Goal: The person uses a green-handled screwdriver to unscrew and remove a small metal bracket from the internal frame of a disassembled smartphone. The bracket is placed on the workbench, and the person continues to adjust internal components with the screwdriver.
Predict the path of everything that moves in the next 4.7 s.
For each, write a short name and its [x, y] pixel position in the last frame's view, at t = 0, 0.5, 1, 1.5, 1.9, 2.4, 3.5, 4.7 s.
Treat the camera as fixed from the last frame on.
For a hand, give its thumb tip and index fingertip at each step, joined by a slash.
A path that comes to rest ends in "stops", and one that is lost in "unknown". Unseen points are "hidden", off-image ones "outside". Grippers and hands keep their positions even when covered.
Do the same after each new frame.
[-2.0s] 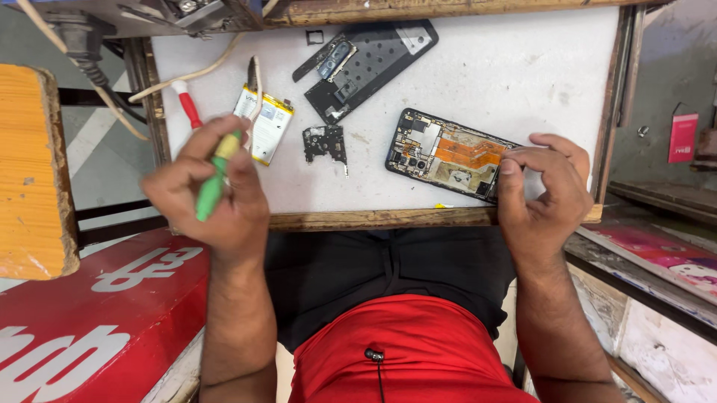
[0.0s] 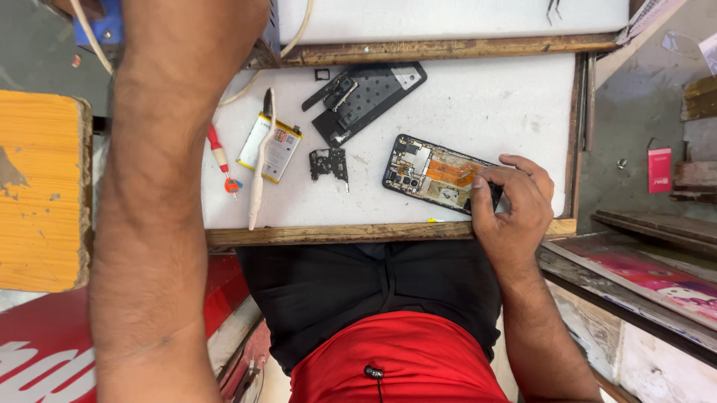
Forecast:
green-handled screwdriver: hidden hidden hidden hidden hidden hidden [362, 180] [366, 142]
right hand: [479, 173]/[481, 175] [476, 175]/[480, 176] [474, 177]/[478, 179] [473, 175]/[476, 179] [472, 174]/[476, 178] [475, 175]/[478, 177] [472, 178]/[477, 178] [440, 196]/[440, 178]

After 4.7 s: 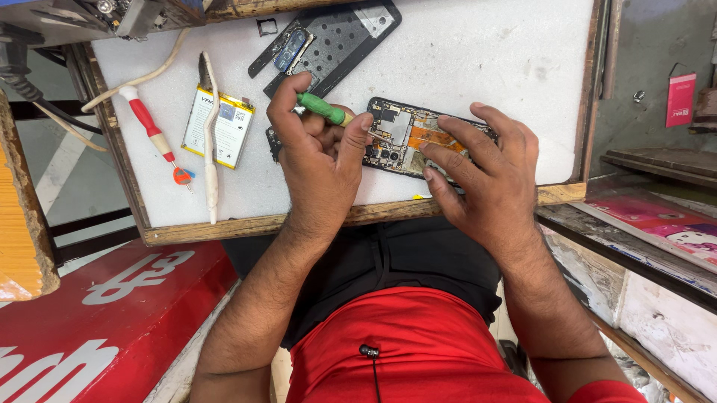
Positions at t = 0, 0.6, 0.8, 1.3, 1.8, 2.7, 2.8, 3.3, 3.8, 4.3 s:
green-handled screwdriver: [335, 115] [338, 116] [339, 115] [332, 130] [342, 132] [369, 160] stops
left hand: [363, 118]/[311, 79] [367, 118]/[315, 80] [366, 118]/[314, 79] [365, 134]/[310, 97] [374, 140]/[318, 107] [400, 166]/[354, 141] [403, 169]/[356, 142] [402, 169]/[351, 140] [399, 168]/[351, 132] [398, 156]/[357, 146]
right hand: [427, 169]/[426, 150] [426, 171]/[425, 151] [418, 175]/[417, 154] [401, 169]/[410, 153] [398, 164]/[408, 155] [404, 162]/[413, 161] [404, 162]/[413, 160] [403, 163]/[414, 162] [404, 163]/[414, 161] [425, 162]/[410, 145]

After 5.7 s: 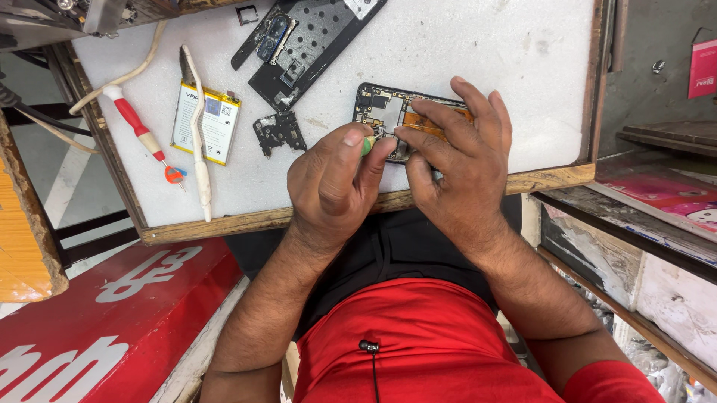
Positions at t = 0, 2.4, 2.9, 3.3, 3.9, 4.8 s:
left hand: [394, 144]/[354, 135] [396, 141]/[381, 117] [390, 142]/[376, 120] [389, 145]/[375, 125] [389, 144]/[392, 127] [392, 140]/[384, 125]

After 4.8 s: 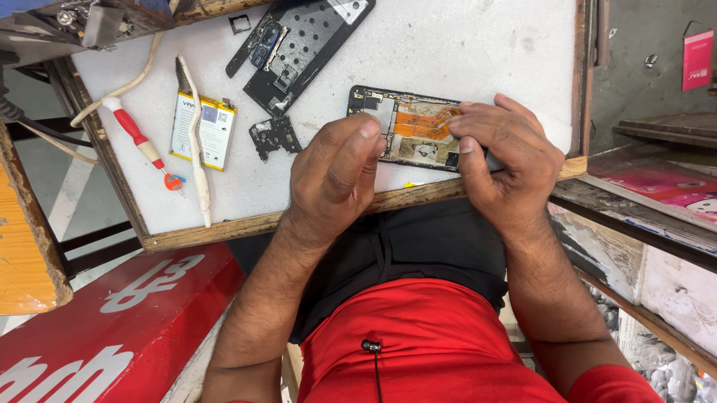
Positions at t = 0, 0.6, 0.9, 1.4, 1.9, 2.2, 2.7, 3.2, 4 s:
green-handled screwdriver: hidden hidden [340, 131] [319, 133] [337, 150] [355, 155] [369, 162] [372, 161] [335, 125]
left hand: [384, 139]/[372, 123] [378, 139]/[365, 121] [363, 135]/[317, 105] [350, 137]/[281, 100] [366, 157]/[299, 126] [383, 165]/[333, 136] [396, 168]/[358, 156] [396, 166]/[369, 151] [357, 124]/[301, 96]
right hand: [469, 131]/[458, 128] [409, 147]/[404, 129] [384, 148]/[383, 122] [388, 154]/[395, 143] [394, 156]/[401, 147] [392, 159]/[403, 149] [394, 153]/[403, 146] [394, 152]/[403, 142] [427, 133]/[405, 119]

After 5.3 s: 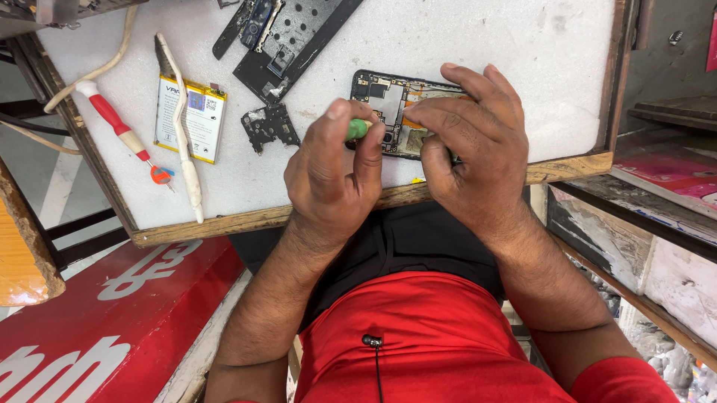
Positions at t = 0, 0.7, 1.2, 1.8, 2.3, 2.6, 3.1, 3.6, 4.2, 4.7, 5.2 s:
green-handled screwdriver: [358, 129] [370, 131] hidden hidden hidden [389, 129] hidden hidden hidden [376, 116] [377, 119]
left hand: [381, 126]/[341, 103] [387, 131]/[359, 115] [390, 132]/[375, 116] [393, 133]/[384, 121] [388, 132]/[414, 119] [401, 145]/[426, 136] [399, 142]/[420, 128] [401, 135]/[415, 112] [382, 122]/[384, 98] [381, 120]/[373, 89] [380, 125]/[374, 94]
right hand: [438, 128]/[411, 114] [438, 126]/[411, 113] [415, 126]/[402, 115] [392, 127]/[388, 120] [411, 113]/[406, 112] [402, 114]/[400, 111] [396, 124]/[396, 101] [387, 127]/[397, 100] [399, 114]/[395, 103] [409, 107]/[398, 98] [410, 105]/[398, 98]

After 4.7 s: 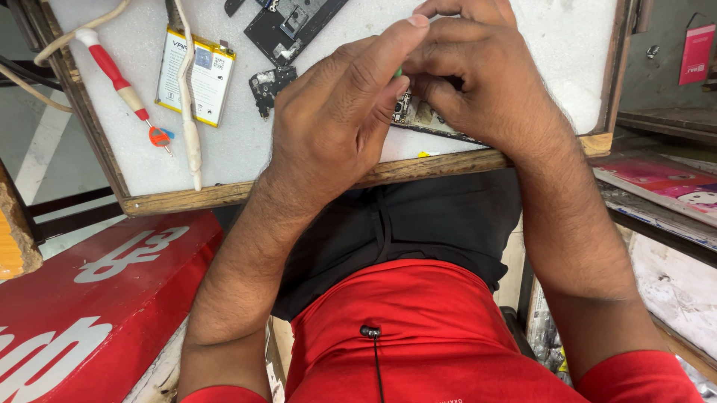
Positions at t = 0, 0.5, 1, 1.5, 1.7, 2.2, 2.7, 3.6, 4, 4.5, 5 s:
green-handled screwdriver: [399, 73] [401, 75] hidden hidden hidden [406, 91] hidden hidden hidden hidden hidden
opened smartphone with orange flex cables: [438, 100] [439, 99] [439, 98] [439, 98] [440, 98] [437, 96] [437, 95] [445, 100] [452, 103] [423, 85] [422, 81]
left hand: [401, 81]/[402, 37] [400, 86]/[403, 42] [408, 86]/[418, 41] [415, 88]/[418, 40] [423, 86]/[417, 40] [424, 100]/[456, 77] [418, 100]/[449, 70] [420, 101]/[441, 59] [414, 105]/[443, 62] [401, 74]/[415, 25] [396, 85]/[420, 33]
right hand: [421, 81]/[412, 70] [422, 79]/[411, 71] [422, 78]/[410, 69] [423, 77]/[410, 68] [421, 78]/[410, 70] [405, 85]/[412, 74] [407, 81]/[413, 70] [538, 58]/[512, 52] [528, 78]/[510, 60] [475, 93]/[456, 75] [471, 90]/[451, 74]

